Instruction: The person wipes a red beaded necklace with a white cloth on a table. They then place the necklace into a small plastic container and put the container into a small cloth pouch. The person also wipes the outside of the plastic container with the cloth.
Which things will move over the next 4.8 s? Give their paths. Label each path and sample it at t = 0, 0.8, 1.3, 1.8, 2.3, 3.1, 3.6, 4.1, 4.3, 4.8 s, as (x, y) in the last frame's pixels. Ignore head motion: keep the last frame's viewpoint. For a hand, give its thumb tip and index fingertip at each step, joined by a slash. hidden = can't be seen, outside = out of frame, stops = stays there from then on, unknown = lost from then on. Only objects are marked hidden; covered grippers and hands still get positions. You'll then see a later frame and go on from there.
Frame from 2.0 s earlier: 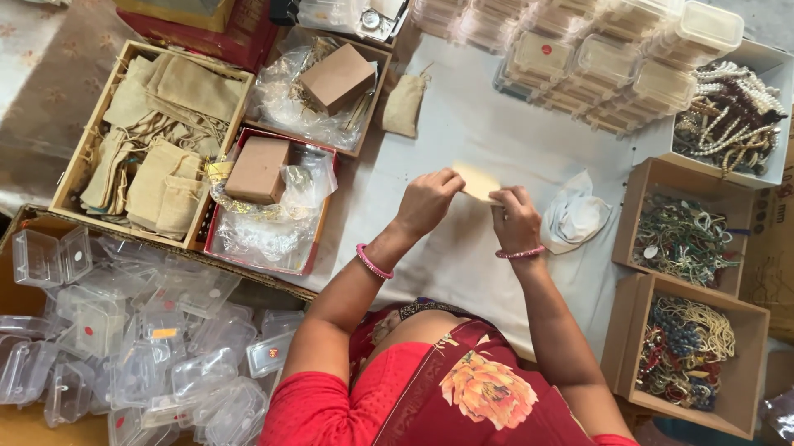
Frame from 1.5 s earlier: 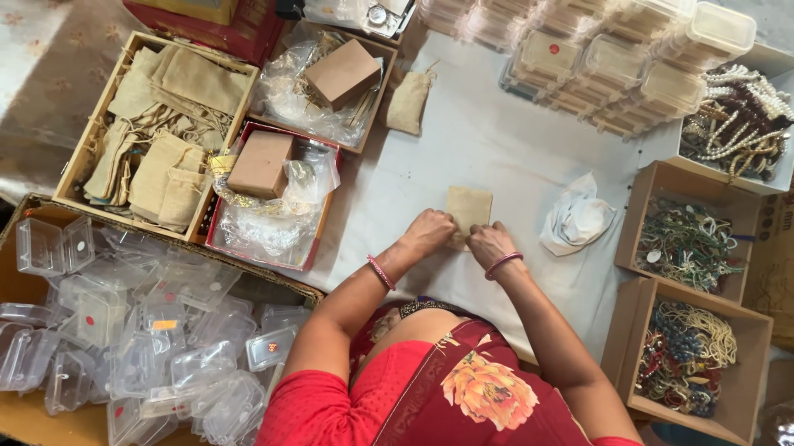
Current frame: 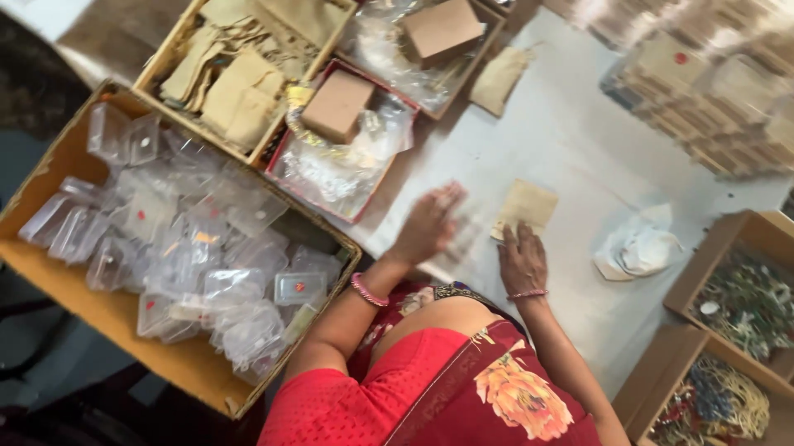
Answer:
flat beige drawstring pouch: (525, 211) (521, 207) (522, 208) (521, 206) (506, 203) (534, 217) (519, 222) (576, 216) stops
clear plastic container with red sticker: (299, 289) (299, 289) (314, 274) (314, 276) (285, 268) (481, 176) (486, 165) (496, 188) (493, 190) (477, 182)
white wiping cloth: (638, 247) (638, 247) (638, 247) (638, 247) (638, 247) (638, 247) (638, 247) (626, 244) (631, 206) (494, 178)
left hand: (452, 221)/(460, 190) (289, 262)/(232, 248) (312, 285)/(307, 250) (304, 274)/(303, 268) (274, 247)/(261, 237) (476, 175)/(460, 147) (473, 199)/(469, 151) (468, 202)/(472, 157) (468, 203)/(473, 159) (464, 210)/(468, 151)
right hand: (498, 246)/(505, 225) (498, 244)/(506, 222) (499, 245)/(506, 222) (499, 246)/(506, 224) (515, 245)/(497, 220) (488, 202)/(494, 180) (527, 226)/(552, 212) (601, 258)/(609, 237) (608, 233)/(617, 213) (486, 203)/(478, 183)

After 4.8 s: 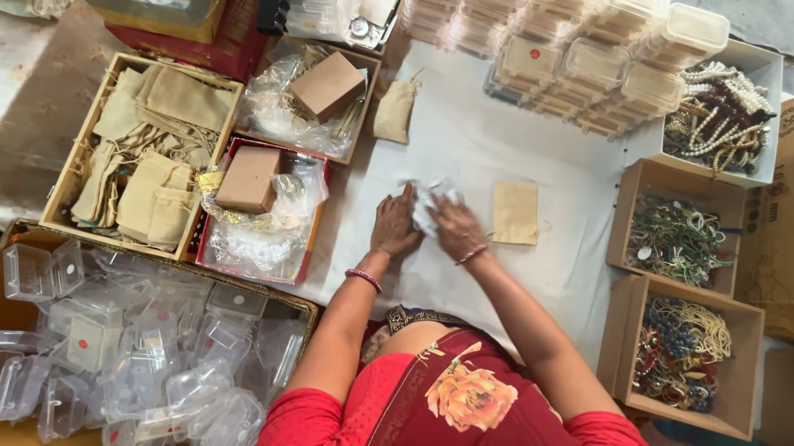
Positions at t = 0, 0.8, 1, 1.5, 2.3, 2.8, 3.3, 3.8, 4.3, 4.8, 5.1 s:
clear plastic container with red sticker: (423, 209) (431, 212) (431, 209) (433, 206) (445, 209) (451, 209) (453, 209) (439, 212) (436, 214) (441, 212) (454, 208)
white wiping cloth: (434, 204) (449, 197) (441, 204) (441, 196) (440, 212) (430, 214) (434, 198) (447, 197) (447, 193) (464, 186) (437, 207)
right hand: (440, 223)/(426, 207) (452, 224)/(449, 208) (425, 224)/(427, 205) (426, 219)/(430, 196) (437, 242)/(434, 223) (426, 242)/(424, 224) (427, 221)/(426, 203) (433, 211)/(435, 194) (445, 212)/(444, 193) (465, 211)/(463, 196) (426, 240)/(424, 219)

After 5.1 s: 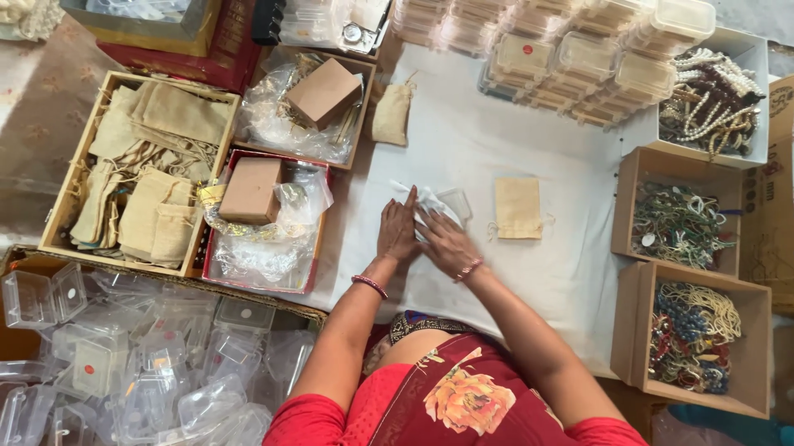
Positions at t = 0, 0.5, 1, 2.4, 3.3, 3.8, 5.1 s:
clear plastic container with red sticker: (448, 207) (449, 206) (435, 210) (437, 216) (448, 222) (436, 221) (448, 208)
white wiping cloth: (431, 206) (432, 203) (443, 193) (458, 186) (449, 206) (443, 180) (451, 218)
left hand: (424, 233)/(410, 186) (421, 237)/(409, 187) (427, 234)/(412, 187) (433, 237)/(415, 190) (436, 243)/(419, 191) (435, 249)/(420, 194) (434, 250)/(416, 192)
right hand: (422, 240)/(419, 220) (420, 238)/(418, 216) (423, 222)/(429, 195) (450, 209)/(452, 191) (477, 215)/(463, 203) (443, 208)/(438, 185) (442, 240)/(440, 222)

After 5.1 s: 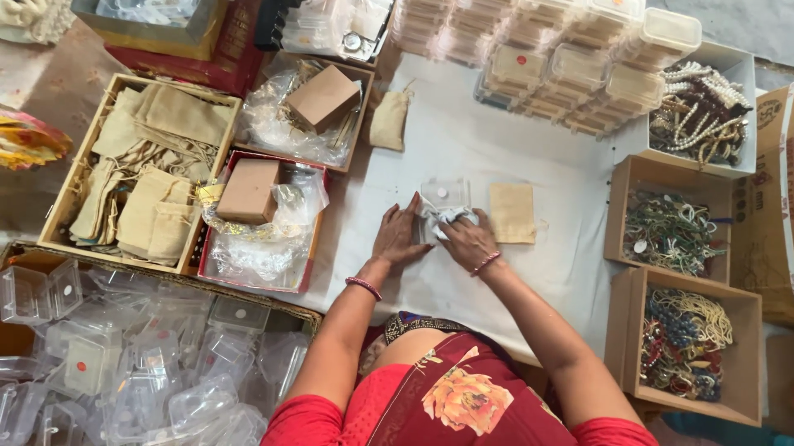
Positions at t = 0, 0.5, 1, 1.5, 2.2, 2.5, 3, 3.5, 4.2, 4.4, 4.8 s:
white wiping cloth: (447, 218) (446, 214) (425, 222) (441, 223) (443, 221) (429, 224) (442, 192) (434, 188) (436, 196) (447, 189) (433, 186)
right hand: (438, 240)/(436, 222) (438, 227)/(447, 225) (418, 221)/(423, 210) (433, 240)/(439, 227) (434, 226)/(445, 225) (424, 222)/(428, 219) (433, 211)/(432, 194) (437, 195)/(431, 186) (439, 204)/(435, 204) (446, 199)/(444, 198) (429, 203)/(424, 188)

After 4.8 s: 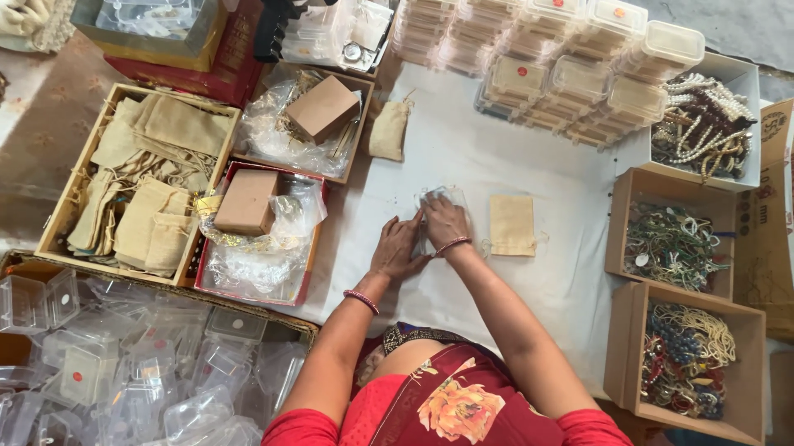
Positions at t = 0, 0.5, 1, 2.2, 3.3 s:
white wiping cloth: (435, 198) (434, 234) (436, 231) (429, 234) (446, 241)
right hand: (431, 214)/(426, 200) (438, 251)/(425, 242) (433, 249)/(437, 241) (432, 244)/(429, 238) (452, 249)/(445, 249)

